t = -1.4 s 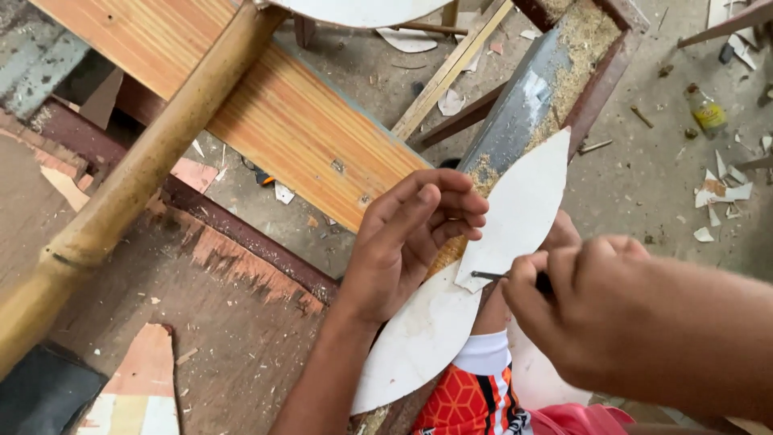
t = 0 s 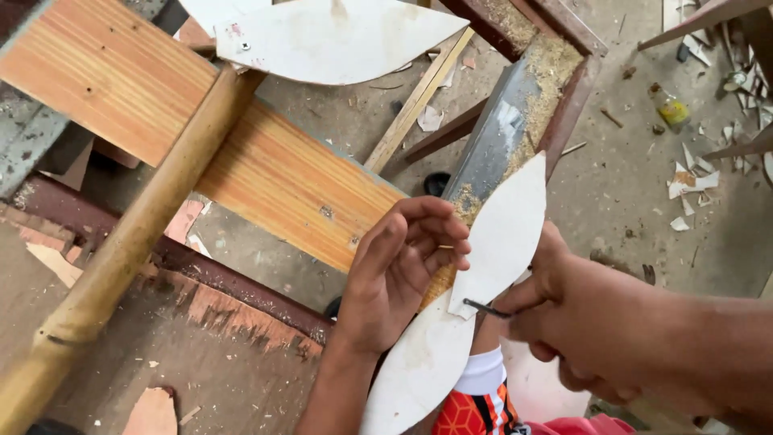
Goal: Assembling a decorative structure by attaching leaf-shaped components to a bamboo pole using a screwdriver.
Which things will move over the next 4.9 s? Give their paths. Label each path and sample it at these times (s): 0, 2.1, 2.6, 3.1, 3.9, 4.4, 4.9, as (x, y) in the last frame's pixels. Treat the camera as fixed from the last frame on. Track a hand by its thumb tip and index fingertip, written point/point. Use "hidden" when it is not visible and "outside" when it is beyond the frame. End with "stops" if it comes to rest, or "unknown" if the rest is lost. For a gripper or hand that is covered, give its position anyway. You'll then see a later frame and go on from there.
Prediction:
black-handled screwdriver: (505, 315) hidden (576, 320) (591, 317) (618, 312) (747, 349) outside
joined pair of white leaf cutouts: (459, 304) (514, 296) (518, 310) (504, 302) (498, 313) (492, 293) (514, 298)
left hand: (401, 218)/(448, 210) (521, 309)/(504, 323) (508, 312)/(524, 297) (510, 306)/(485, 309) (520, 337)/(489, 294) (487, 309)/(488, 290) (500, 314)/(503, 292)

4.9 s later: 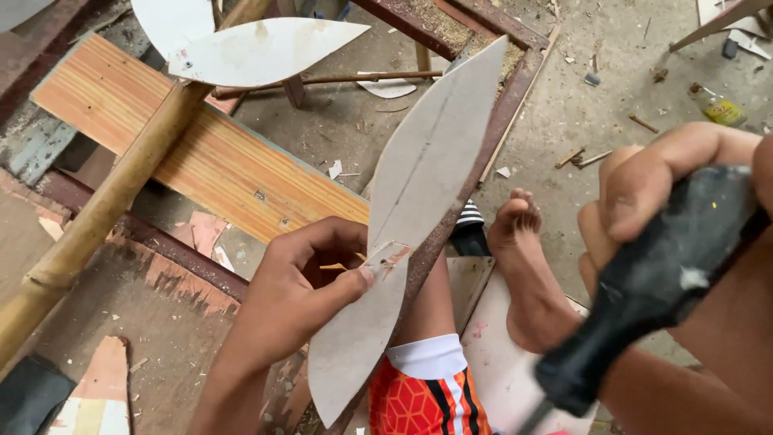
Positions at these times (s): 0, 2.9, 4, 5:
black-handled screwdriver: (640, 290) hidden (512, 280) (673, 225)
joined pair of white leaf cutouts: (386, 260) (387, 280) (395, 275) (506, 160)
bamboo pole with attached leaves: (135, 163) (135, 163) (135, 163) (217, 181)
left hand: (370, 273)/(377, 254) (372, 304)/(386, 281) (385, 273)/(382, 269) (165, 370)/(139, 346)

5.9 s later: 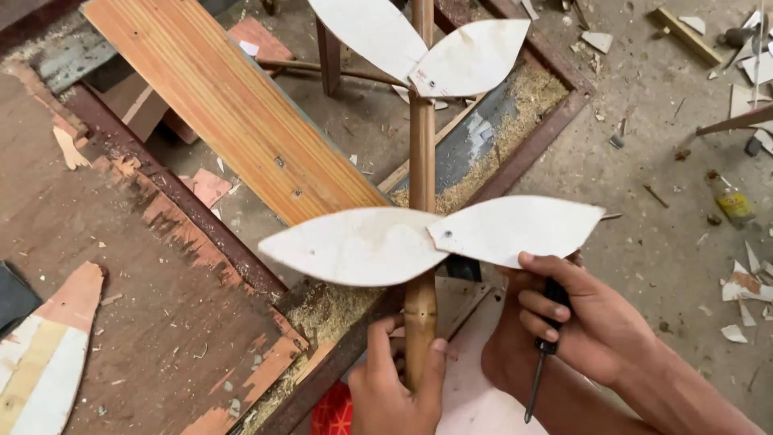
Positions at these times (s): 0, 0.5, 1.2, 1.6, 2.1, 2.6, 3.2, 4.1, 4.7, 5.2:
black-handled screwdriver: (551, 324) (549, 367) (658, 276) (504, 295) (498, 302) (500, 304) (506, 301) (503, 308) (481, 275) (500, 281)
joined pair of white leaf cutouts: (440, 236) (421, 297) (422, 275) (423, 301) (416, 304) (417, 305) (417, 296) (418, 311) stops
bamboo pole with attached leaves: (422, 169) (425, 214) stops
left hand: (439, 342)/(408, 327) (421, 364)/(375, 326) (367, 263)/(301, 207) (365, 238)/(325, 217) (344, 277)/(316, 242) (347, 261)/(326, 225) (345, 226)/(364, 240) (319, 237)/(329, 228) (320, 240)/(326, 246) (290, 260)/(305, 270)
right hand: (523, 260)/(535, 269) (508, 309)/(491, 324) (573, 275)/(589, 203) (460, 333)/(419, 285) (462, 351)/(423, 290) (462, 356)/(426, 293) (472, 338)/(428, 273) (467, 344)/(425, 297) (462, 328)/(416, 293) (474, 322)/(421, 273)

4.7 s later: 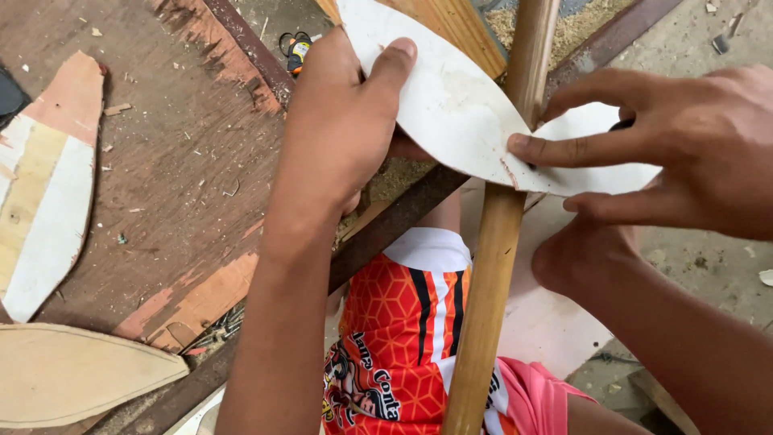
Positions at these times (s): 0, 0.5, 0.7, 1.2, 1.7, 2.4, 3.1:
black-handled screwdriver: (624, 124) (648, 136) (643, 156) (709, 157) outside outside hidden
joined pair of white leaf cutouts: (522, 167) (521, 161) (515, 169) (560, 133) (644, 125) (631, 120) (525, 182)
bamboo pole with attached leaves: (528, 73) (528, 73) (528, 73) (531, 153) (571, 107) (558, 136) (535, 55)
left hand: (404, 43)/(404, 64) (369, 51)/(385, 76) (333, 94)/(369, 132) (538, 296)/(529, 310) (631, 358)/(563, 314) (619, 341)/(547, 325) (517, 297)/(506, 313)
right hand: (568, 200)/(515, 148) (579, 197)/(523, 125) (568, 209)/(523, 133) (608, 210)/(558, 111) (686, 208)/(640, 87) (686, 207)/(623, 87) (595, 218)/(526, 172)

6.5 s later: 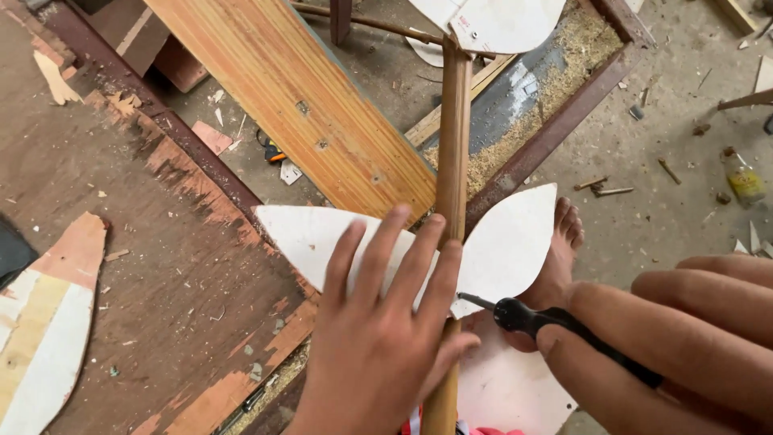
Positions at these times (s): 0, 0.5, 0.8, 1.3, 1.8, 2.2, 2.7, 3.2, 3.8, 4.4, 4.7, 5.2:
black-handled screwdriver: hidden hidden hidden (569, 333) (532, 334) (549, 323) (523, 332) (549, 332) (535, 345) (561, 331) (560, 347) (559, 364)
left hand: (480, 340)/(455, 246) (470, 322)/(466, 262) (470, 331)/(473, 259) (464, 310)/(469, 277) (467, 328)/(466, 279) (468, 330)/(468, 269) (450, 294)/(463, 277) (468, 336)/(469, 271) (462, 334)/(467, 275) (459, 339)/(466, 278) (458, 330)/(469, 276) (462, 333)/(470, 273)

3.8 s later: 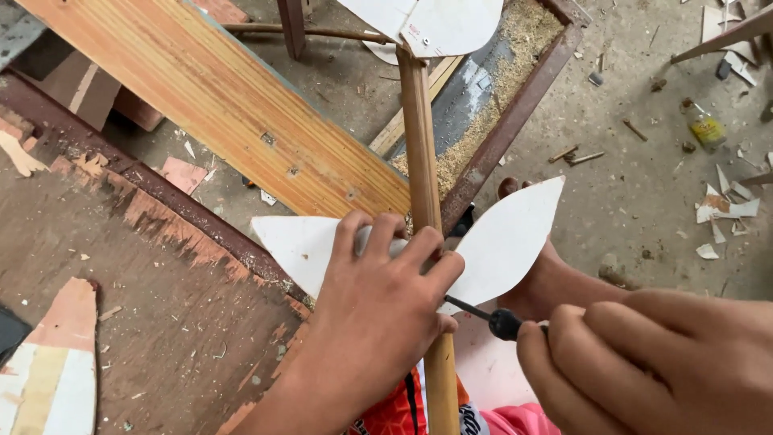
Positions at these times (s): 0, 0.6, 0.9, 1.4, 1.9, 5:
black-handled screwdriver: (510, 326) (531, 310) (533, 324) (542, 336) (523, 329) (528, 320)
joined pair of white leaf cutouts: (444, 295) (444, 293) (446, 290) (446, 291) (444, 296) (466, 308)
right hand: (548, 370)/(542, 330) (564, 335)/(562, 312) (572, 334)/(600, 325) (551, 363)/(561, 340) (566, 404)/(536, 296) (543, 354)/(608, 328)

